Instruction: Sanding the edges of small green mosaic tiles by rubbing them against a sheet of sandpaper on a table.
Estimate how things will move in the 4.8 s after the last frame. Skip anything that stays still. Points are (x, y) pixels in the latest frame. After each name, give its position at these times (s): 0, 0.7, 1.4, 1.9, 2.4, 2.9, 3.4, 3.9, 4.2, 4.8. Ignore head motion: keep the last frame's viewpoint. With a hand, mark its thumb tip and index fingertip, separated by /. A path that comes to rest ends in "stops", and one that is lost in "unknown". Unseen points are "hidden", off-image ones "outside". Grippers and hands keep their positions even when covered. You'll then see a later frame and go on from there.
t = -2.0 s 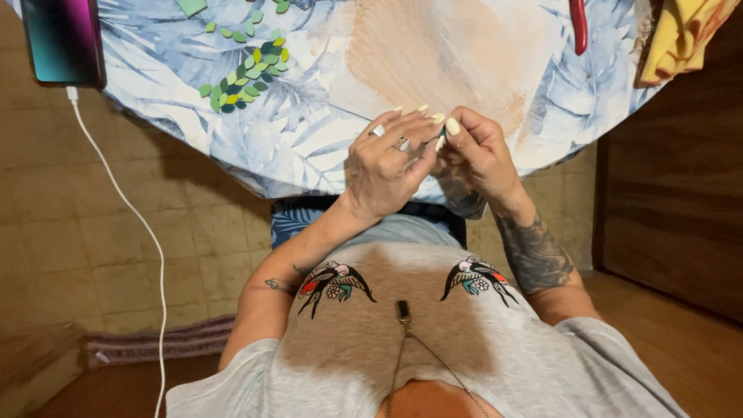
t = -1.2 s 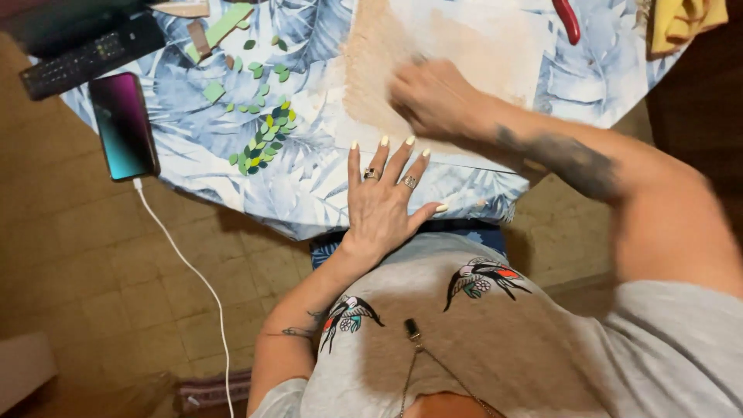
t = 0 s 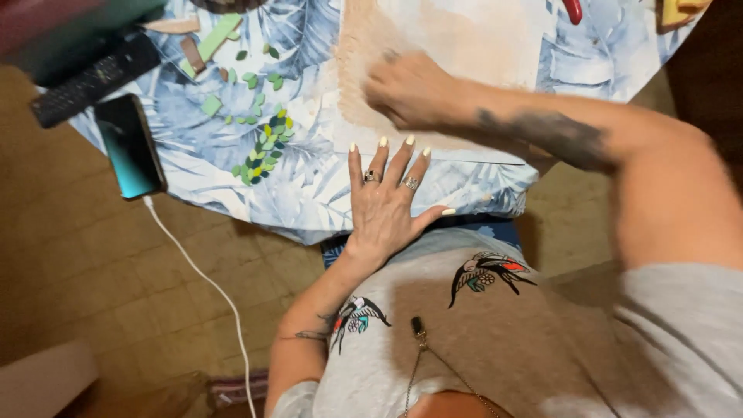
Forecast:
small dark green leaf-shaped mosaic tile: hidden (444, 137) (443, 141) hidden hidden hidden hidden hidden (430, 152) (446, 153)
left hand: (448, 207)/(425, 157) (428, 166)/(426, 130) (439, 170)/(435, 142) (434, 201)/(427, 161) (439, 207)/(424, 163) (443, 212)/(426, 165) (437, 210)/(424, 164) (436, 204)/(418, 165) (435, 170)/(431, 142) (439, 176)/(431, 155)
right hand: (373, 94)/(386, 97) (452, 132)/(454, 143) (453, 144)/(457, 153) (376, 84)/(388, 89) (479, 157)/(485, 153) (398, 115)/(403, 113) (364, 71)/(371, 72) (514, 121)/(514, 113) (440, 158)/(444, 158) (457, 156)/(464, 156)

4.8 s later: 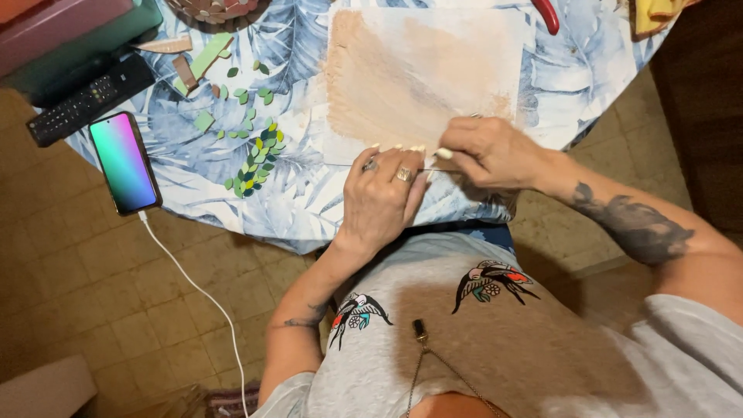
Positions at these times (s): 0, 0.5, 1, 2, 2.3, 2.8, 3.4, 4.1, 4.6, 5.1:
small dark green leaf-shaped mosaic tile: (435, 154) (428, 146) (420, 137) hidden hidden hidden hidden hidden (420, 147) (418, 143)
left hand: (428, 176)/(420, 156) (425, 205)/(409, 162) (413, 160)/(404, 131) (418, 169)/(411, 148) (420, 198)/(407, 163) (419, 204)/(406, 164) (418, 205)/(406, 160) (429, 139)/(425, 136) (408, 136)/(423, 143) (395, 138)/(421, 138)
right hand: (446, 156)/(453, 157) (433, 121)/(440, 119) (419, 125)/(425, 146) (448, 147)/(460, 151) (439, 141)/(447, 139) (421, 138)/(443, 130) (378, 97)/(407, 95) (425, 142)/(418, 153) (426, 146)/(419, 160) (431, 154)/(417, 160)

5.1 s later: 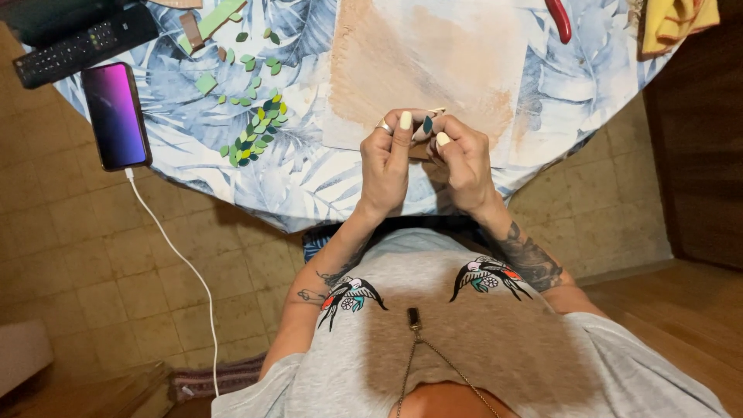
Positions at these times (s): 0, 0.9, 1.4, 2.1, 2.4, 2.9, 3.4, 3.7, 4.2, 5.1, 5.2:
small dark green leaf-shaped mosaic tile: (427, 124) (423, 134) (433, 132) (430, 135) (431, 139) hidden hidden hidden hidden (425, 123) (430, 122)
left hand: (406, 115)/(431, 119) (406, 122)/(431, 113) (421, 142)/(425, 120) (426, 145)/(426, 127) (423, 157)/(421, 133) (436, 186)/(414, 134) (432, 193)/(412, 136) (431, 194)/(411, 136) (433, 195)/(411, 137) (420, 133)/(429, 105) (420, 134)/(430, 109)
right hand: (438, 139)/(423, 143) (430, 125)/(422, 139) (442, 120)/(437, 142) (435, 128)/(430, 145) (432, 132)/(431, 149) (451, 134)/(453, 128) (417, 114)/(431, 116) (427, 126)/(433, 124) (476, 144)/(476, 132) (434, 119)/(426, 136) (425, 122)/(425, 135)

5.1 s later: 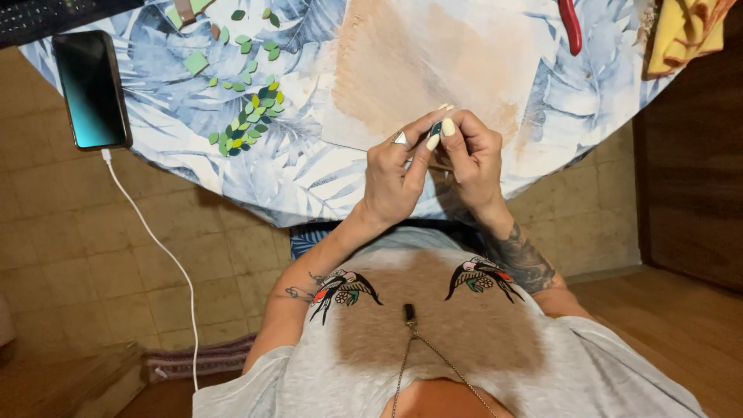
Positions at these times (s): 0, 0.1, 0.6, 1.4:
left hand: (430, 140)/(442, 112) (429, 140)/(443, 115) (429, 142)/(442, 119) (405, 163)/(394, 128)
right hand: (444, 125)/(433, 141) (435, 127)/(432, 140) (457, 121)/(438, 142) (426, 116)/(425, 130)

